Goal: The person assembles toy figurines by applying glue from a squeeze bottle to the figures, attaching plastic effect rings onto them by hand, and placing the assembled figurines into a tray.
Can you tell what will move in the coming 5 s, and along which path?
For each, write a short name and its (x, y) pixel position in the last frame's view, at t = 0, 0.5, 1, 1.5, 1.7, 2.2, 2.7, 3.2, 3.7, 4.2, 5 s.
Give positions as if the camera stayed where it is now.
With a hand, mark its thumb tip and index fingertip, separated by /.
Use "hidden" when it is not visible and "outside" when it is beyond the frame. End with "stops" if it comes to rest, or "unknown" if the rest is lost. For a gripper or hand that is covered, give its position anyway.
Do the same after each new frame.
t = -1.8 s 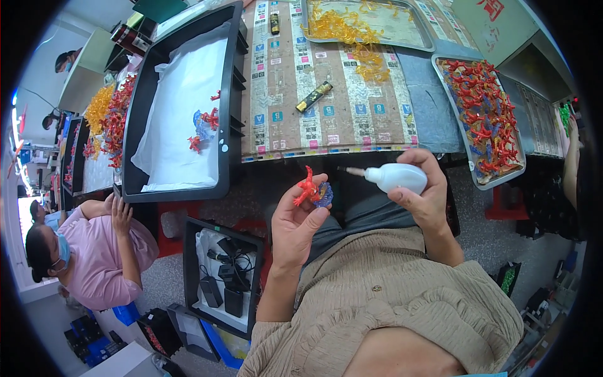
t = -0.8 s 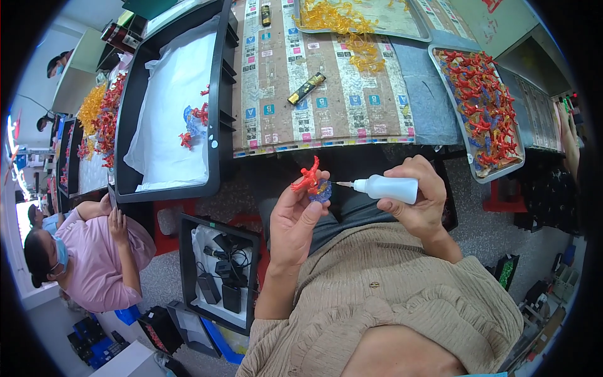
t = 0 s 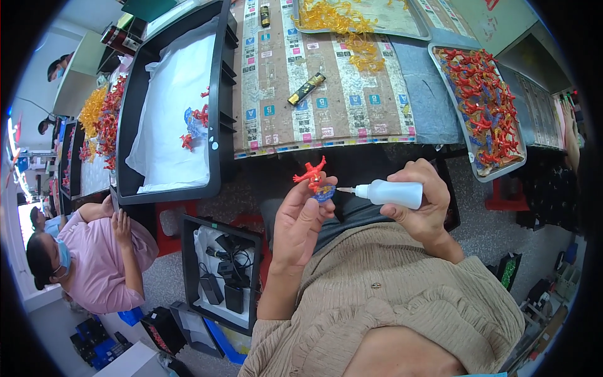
white glue squeeze bottle: (392, 193) (387, 193) (390, 193) (383, 191) (387, 184) (350, 109) (346, 104) stops
red figurine on blue base: (316, 181) (326, 182) (319, 186) (320, 187) (318, 184) (312, 188) (314, 179) (314, 182) (313, 185) (333, 176) (348, 182)
translucent yellow effect ring: hidden hidden hidden hidden hidden hidden hidden (370, 66) (377, 67) (344, 171) (343, 182)
left hand: (313, 198)/(318, 172) (319, 198)/(327, 178) (332, 200)/(318, 183) (333, 204)/(315, 188) (329, 202)/(313, 184) (294, 196)/(310, 185) (296, 190)/(316, 178) unknown
right hand: (377, 214)/(391, 179) (373, 214)/(387, 179) (374, 213)/(389, 180) (369, 208)/(382, 177) (371, 200)/(387, 172) (348, 124)/(352, 98) (387, 76)/(383, 63) (370, 59)/(370, 60) (391, 70)/(390, 70) (363, 185)/(358, 173) (363, 195)/(359, 184)

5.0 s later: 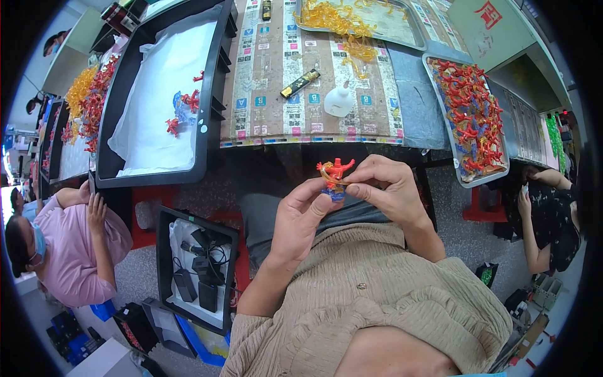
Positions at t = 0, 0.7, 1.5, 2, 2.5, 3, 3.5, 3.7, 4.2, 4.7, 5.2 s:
red figurine on blue base: (335, 178) (337, 180) (339, 182) (339, 181) (339, 182) (331, 181) (337, 167) (342, 165) (346, 161) (355, 158) (362, 164)
translucent yellow effect ring: (331, 177) (328, 183) (331, 186) (331, 186) (330, 186) (323, 182) (342, 171) (348, 169) (351, 166) (357, 165) (364, 174)
left hand: (326, 196)/(331, 178) (332, 199)/(337, 181) (336, 200)/(339, 183) (337, 201)/(339, 183) (337, 201)/(338, 183) (334, 192)/(331, 182) (339, 185)/(334, 164) (342, 181)/(339, 161) (337, 176)/(339, 166) (341, 173)/(349, 154) (346, 182)/(356, 162)
right hand: (351, 192)/(347, 180) (348, 194)/(349, 183) (354, 193)/(352, 186) (351, 191)/(352, 184) (349, 192)/(351, 185) (343, 198)/(343, 188) (343, 178)/(347, 175) (349, 177)/(352, 175) (352, 169)/(359, 173) (361, 170)/(346, 151) (372, 173)/(345, 156)

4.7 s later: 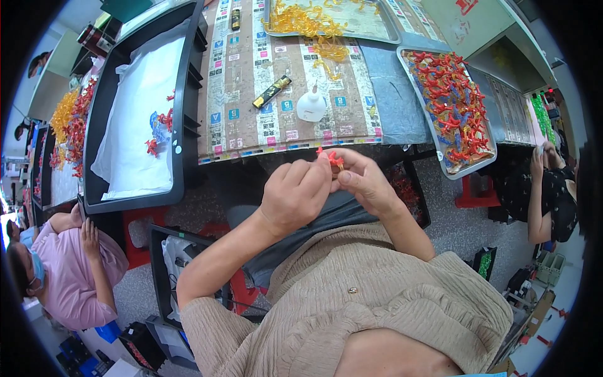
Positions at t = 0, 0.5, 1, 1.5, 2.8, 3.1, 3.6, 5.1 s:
translucent yellow effect ring: (335, 170) (342, 178) (344, 178) (346, 177) (323, 177) (321, 173) (322, 173) hidden
left hand: (320, 179)/(326, 159) (325, 187)/(332, 167) (327, 187)/(335, 166) (332, 185)/(338, 167) (338, 185)/(328, 164) (331, 184)/(333, 167) (324, 186)/(334, 170) (234, 215)/(238, 195)
right hand: (339, 174)/(324, 156) (350, 176)/(322, 162) (353, 173)/(326, 159) (357, 174)/(325, 158) (344, 185)/(343, 156) (346, 175)/(347, 157) (352, 177)/(349, 173) (466, 99)/(467, 95)

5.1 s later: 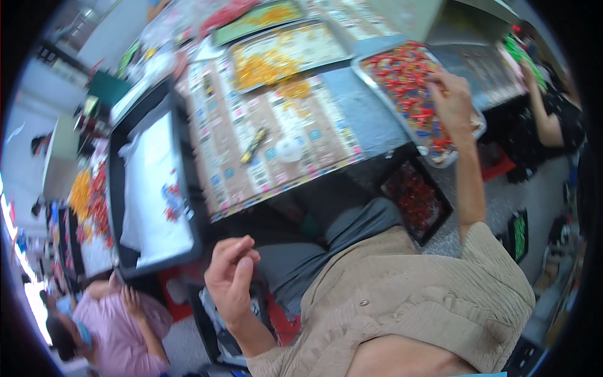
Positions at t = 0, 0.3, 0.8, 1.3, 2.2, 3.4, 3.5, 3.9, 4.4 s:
white glue squeeze bottle: (287, 150) (287, 150) (287, 150) (287, 150) (287, 150) (323, 184) (339, 196) (346, 211) (346, 212)
red figurine on blue base: (172, 210) (172, 210) (173, 205) (220, 239) (307, 221) (281, 224) (282, 222) (287, 224) (288, 225)
left hand: (247, 257)/(247, 241) (160, 235)/(153, 224) (177, 212)/(172, 209) (230, 245)/(222, 222) (310, 233)/(300, 215) (294, 239)/(278, 217) (298, 238)/(281, 217) (304, 241)/(283, 219) (304, 243)/(283, 220)
right hand: (434, 84)/(434, 80) (442, 85)/(442, 79) (396, 151)/(395, 144) (328, 227)/(314, 208) (319, 229)/(298, 221) (321, 189)/(315, 159) (336, 209)/(332, 177) (344, 229)/(347, 195) (344, 230)/(347, 197)

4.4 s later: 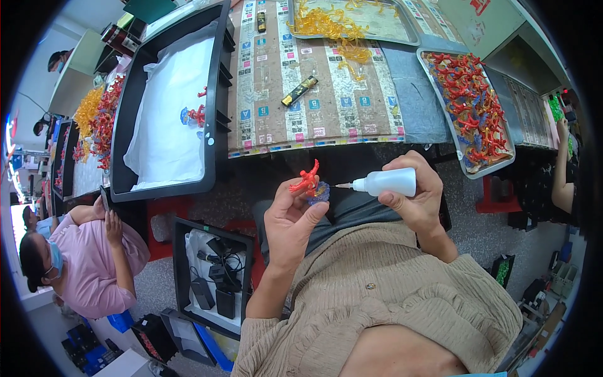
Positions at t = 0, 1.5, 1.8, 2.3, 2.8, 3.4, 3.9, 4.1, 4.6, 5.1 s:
white glue squeeze bottle: (388, 183) (386, 187) (388, 191) (386, 188) (383, 190) (362, 125) (333, 105) stops
red figurine on blue base: (312, 183) (322, 185) (323, 186) (326, 189) (324, 188) (307, 181) (298, 180) (301, 178) (301, 183) (318, 177)
translucent yellow effect ring: hidden hidden hidden hidden hidden hidden hidden hidden (350, 62) (376, 138)
left hand: (326, 205)/(309, 175) (332, 201)/(327, 184) (335, 204)/(328, 187) (338, 205)/(326, 189) (334, 203)/(322, 189) (312, 198)/(308, 181) (298, 196)/(299, 180) (300, 195)/(302, 178) (297, 198)/(301, 181) (315, 194)/(320, 177)
right hand: (376, 202)/(387, 170) (373, 206)/(384, 173) (373, 209)/(387, 176) (372, 207)/(386, 175) (367, 206)/(381, 176) (354, 136)/(362, 115) (336, 114)/(339, 91) (358, 94)/(355, 81) (361, 78)/(357, 71) (373, 152)/(365, 138)

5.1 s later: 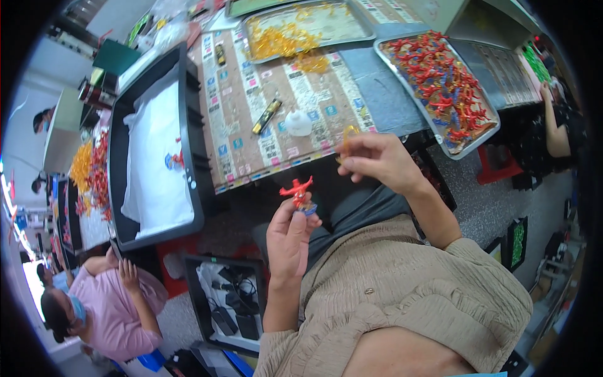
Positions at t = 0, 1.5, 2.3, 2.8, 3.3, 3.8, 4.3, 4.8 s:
red figurine on blue base: (300, 196) (324, 202) (331, 204) (329, 199) (325, 179) (329, 164) stops
translucent yellow effect ring: (347, 146) (314, 209) (321, 211) (316, 205) (330, 181) (333, 166) hidden hidden
left hand: (299, 213)/(302, 195) (326, 223)/(325, 201) (336, 225)/(332, 204) (336, 213)/(332, 196) (328, 193)/(318, 175) (327, 177)/(324, 167) (331, 173)/(329, 170) (328, 182)/(325, 169)
right hand: (346, 161)/(337, 149) (344, 212)/(336, 202) (344, 211)/(347, 206) (339, 212)/(343, 208) (334, 189)/(335, 183) (337, 170)/(339, 169) (341, 165)/(348, 168) (339, 168)/(334, 167)

